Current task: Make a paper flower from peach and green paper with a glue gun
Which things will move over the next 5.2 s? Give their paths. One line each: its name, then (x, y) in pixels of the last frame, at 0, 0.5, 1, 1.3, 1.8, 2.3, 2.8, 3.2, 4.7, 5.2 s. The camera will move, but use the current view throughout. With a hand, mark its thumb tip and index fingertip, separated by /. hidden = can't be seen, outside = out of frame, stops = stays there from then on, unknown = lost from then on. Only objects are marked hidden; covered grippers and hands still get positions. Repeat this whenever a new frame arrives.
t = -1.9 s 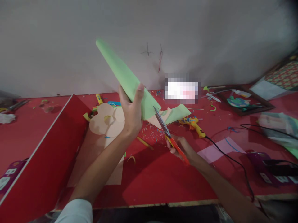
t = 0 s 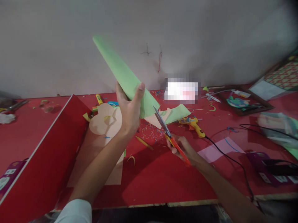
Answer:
green paper cone: (128, 81) (126, 80) (148, 97) (157, 103) (172, 121) (172, 123) (170, 122) (172, 124) (174, 119) (173, 119)
red and yellow scissors: (169, 136) (169, 136) (163, 133) (163, 136) stops
left hand: (142, 84)/(130, 76) (137, 81)/(128, 77) unknown
right hand: (165, 151)/(173, 148) (164, 149)/(171, 148) (167, 138)/(167, 132) (164, 134)/(164, 132) (176, 116)/(172, 113) (180, 119)/(173, 116) (175, 123)/(175, 117) (169, 126)/(171, 117) (180, 120)/(182, 115) (178, 120)/(180, 115)

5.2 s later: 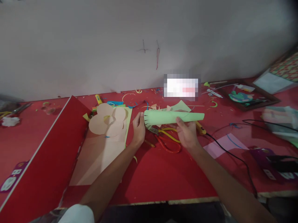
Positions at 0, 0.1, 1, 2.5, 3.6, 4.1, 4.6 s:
right hand: (176, 118)/(179, 112) (174, 118)/(177, 113) (176, 119)/(181, 114) (178, 117)/(184, 113) (174, 120)/(179, 114) (170, 124)/(175, 116) (173, 121)/(179, 115)

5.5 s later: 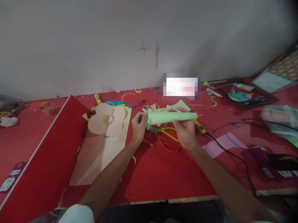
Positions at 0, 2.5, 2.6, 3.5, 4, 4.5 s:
green paper cone: (169, 116) (178, 122) (177, 123) (170, 127) (172, 123) (172, 123)
peach paper offcut: (158, 110) (154, 107) (153, 108) (151, 111) (141, 109) (128, 94)
left hand: (147, 113)/(146, 119) (145, 107)/(145, 110) (145, 105)/(142, 110) (154, 108)/(149, 112) (129, 97)/(127, 94) (112, 93)/(114, 84)
right hand: (173, 120)/(178, 113) (183, 115)/(173, 112) unknown

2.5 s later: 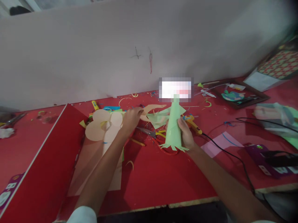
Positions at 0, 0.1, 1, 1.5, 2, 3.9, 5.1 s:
green paper cone: (174, 125) (173, 126) (166, 130) (169, 126) (168, 126) (166, 130) (189, 119)
peach paper offcut: (150, 111) (149, 112) (146, 116) (137, 114) (125, 100) (141, 99) (141, 99)
peach paper flower: (104, 126) (104, 126) (104, 126) (104, 126) (104, 126) hidden (114, 124)
left hand: (142, 111)/(143, 114) (142, 109)/(139, 114) (150, 112)/(145, 117) (125, 103)/(124, 100) (108, 99)/(110, 91) unknown

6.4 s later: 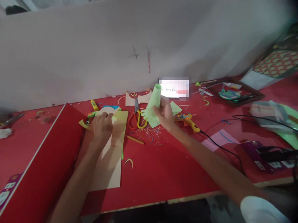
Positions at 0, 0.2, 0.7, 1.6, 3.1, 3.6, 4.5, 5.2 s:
green paper cone: (154, 105) (151, 100) (131, 105) stops
peach paper flower: (107, 116) (112, 116) (117, 120) (163, 140) (162, 142) stops
yellow glue gun: (189, 121) (189, 121) (189, 121) (185, 119) (173, 123) (178, 122) (181, 123) (179, 132)
left hand: (110, 119)/(113, 115) (110, 116)/(113, 112) (124, 119)/(129, 116) (164, 164)/(165, 150) (154, 134)/(159, 131) stops
right hand: (153, 107)/(156, 96) (150, 100)/(153, 90) (154, 119)/(155, 103) (182, 124)/(190, 119) (174, 126)/(178, 126) (182, 126)/(183, 126) (182, 127)/(186, 126) (186, 133)/(186, 134)

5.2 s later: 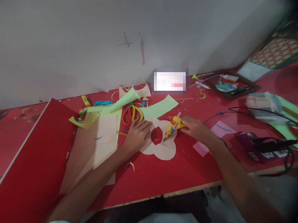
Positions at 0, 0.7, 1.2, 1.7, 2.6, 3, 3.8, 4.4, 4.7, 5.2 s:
yellow glue gun: (174, 126) (169, 132) (164, 132) (163, 131) (163, 122) (166, 120) (166, 119) (174, 117) (176, 119) (176, 125)
left hand: (149, 130)/(154, 127) (146, 140)/(154, 126) (146, 141)/(151, 124) (145, 141)/(151, 124) (147, 144)/(151, 123) stops
right hand: (182, 127)/(182, 128) (173, 133)/(171, 130) (171, 131)/(167, 132) (167, 130)/(166, 130) (171, 124)/(169, 124) (170, 123)/(172, 122) (173, 122)/(172, 123) (180, 120)/(179, 121) (182, 121)/(181, 122) (182, 126)/(178, 125)

